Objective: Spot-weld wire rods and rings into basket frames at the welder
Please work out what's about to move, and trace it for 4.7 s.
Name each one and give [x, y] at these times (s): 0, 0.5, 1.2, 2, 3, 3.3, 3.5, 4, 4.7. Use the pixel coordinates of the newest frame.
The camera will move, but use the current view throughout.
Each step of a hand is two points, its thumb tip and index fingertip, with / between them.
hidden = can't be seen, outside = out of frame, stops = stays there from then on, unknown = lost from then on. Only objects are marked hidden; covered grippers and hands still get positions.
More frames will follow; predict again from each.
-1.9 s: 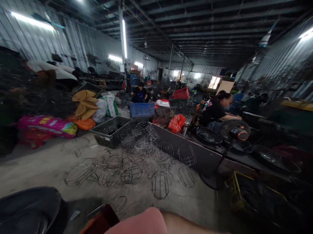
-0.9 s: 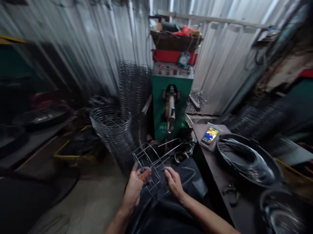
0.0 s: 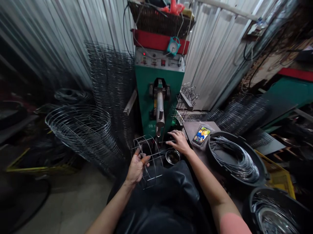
wire basket frame with loop handle: [152, 159] [153, 153] [156, 151] [157, 149] [154, 146] [155, 145] [155, 145] [155, 148] [151, 171]
left hand: [150, 156]/[143, 146] [150, 149]/[144, 141] [153, 144]/[146, 139] [152, 142]/[148, 139] [150, 140]/[145, 136] [150, 138]/[146, 134] [150, 137]/[146, 134] [148, 142]/[146, 138] [136, 162]/[140, 158]
right hand: [167, 142]/[168, 135] [164, 139]/[164, 137] [164, 137]/[165, 138] [168, 137]/[170, 137] [165, 138]/[167, 139] [165, 135]/[167, 137] [165, 135]/[167, 136] [166, 140]/[168, 139] [176, 145]/[175, 140]

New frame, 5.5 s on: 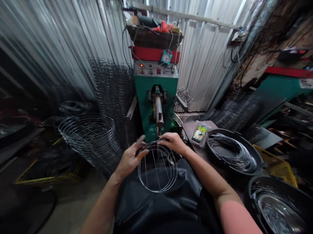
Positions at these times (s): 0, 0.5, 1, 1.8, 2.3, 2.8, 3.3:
wire basket frame with loop handle: [157, 166] [162, 189] [162, 194] [163, 190] [164, 182] stops
left hand: [145, 152]/[142, 140] [149, 138]/[150, 136] [149, 146]/[149, 144] [152, 144]/[156, 141] [152, 140]/[155, 137] stops
right hand: [158, 143]/[159, 142] [171, 137]/[169, 137] [168, 144]/[166, 145] [170, 144]/[164, 141] [168, 139]/[164, 138] stops

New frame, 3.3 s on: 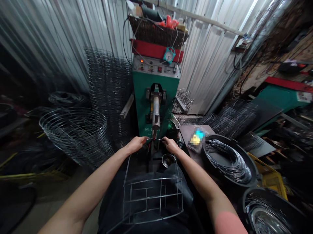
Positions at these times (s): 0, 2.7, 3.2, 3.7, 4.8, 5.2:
wire basket frame with loop handle: [153, 190] hidden hidden [147, 171] [140, 166] [140, 162]
short wire piece: hidden hidden hidden [239, 190] [158, 146] [156, 142]
right hand: [163, 142]/[161, 142] outside outside [234, 189]/[233, 191] [159, 145]/[159, 149] [157, 142]/[158, 145]

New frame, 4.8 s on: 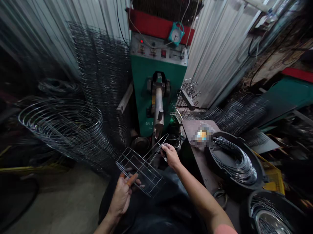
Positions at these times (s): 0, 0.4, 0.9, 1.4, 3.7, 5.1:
wire basket frame with loop handle: [141, 169] [141, 164] [141, 164] [142, 167] [144, 187] [141, 176]
left hand: [137, 175]/[132, 169] [138, 169]/[132, 164] [138, 166]/[132, 162] [142, 169]/[135, 165] [132, 190]/[130, 187] [134, 184]/[130, 173]
right hand: [162, 145]/[162, 149] [160, 142]/[161, 145] [162, 147]/[161, 148] [162, 167]/[160, 169] unknown

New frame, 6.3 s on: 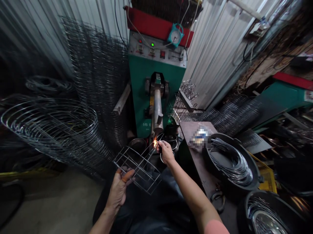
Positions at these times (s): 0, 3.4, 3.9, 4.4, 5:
wire basket frame with loop handle: [138, 168] hidden [59, 126] stops
wire basket frame: hidden hidden hidden [134, 198] [149, 181]
right hand: [159, 141]/[159, 144] [167, 170]/[166, 170] [168, 172]/[167, 171] [178, 173]/[170, 164] [165, 185]/[158, 185]

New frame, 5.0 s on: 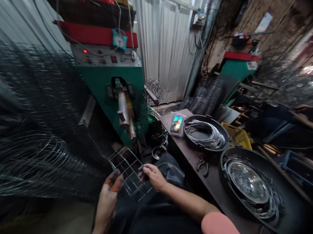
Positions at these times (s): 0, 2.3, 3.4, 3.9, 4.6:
wire basket frame: [130, 172] [140, 171] [122, 156] [123, 153] [123, 154]
curved wire rod: hidden [207, 127] [145, 138] [143, 137] [143, 135]
left hand: [121, 176]/[118, 171] [140, 176]/[136, 171] [121, 148]/[121, 150] [122, 146]/[121, 148] [122, 143]/[122, 145]
right hand: [143, 169]/[140, 172] [211, 126]/[210, 126] [151, 135]/[151, 136] [148, 134]/[148, 135] [149, 132]/[148, 133]

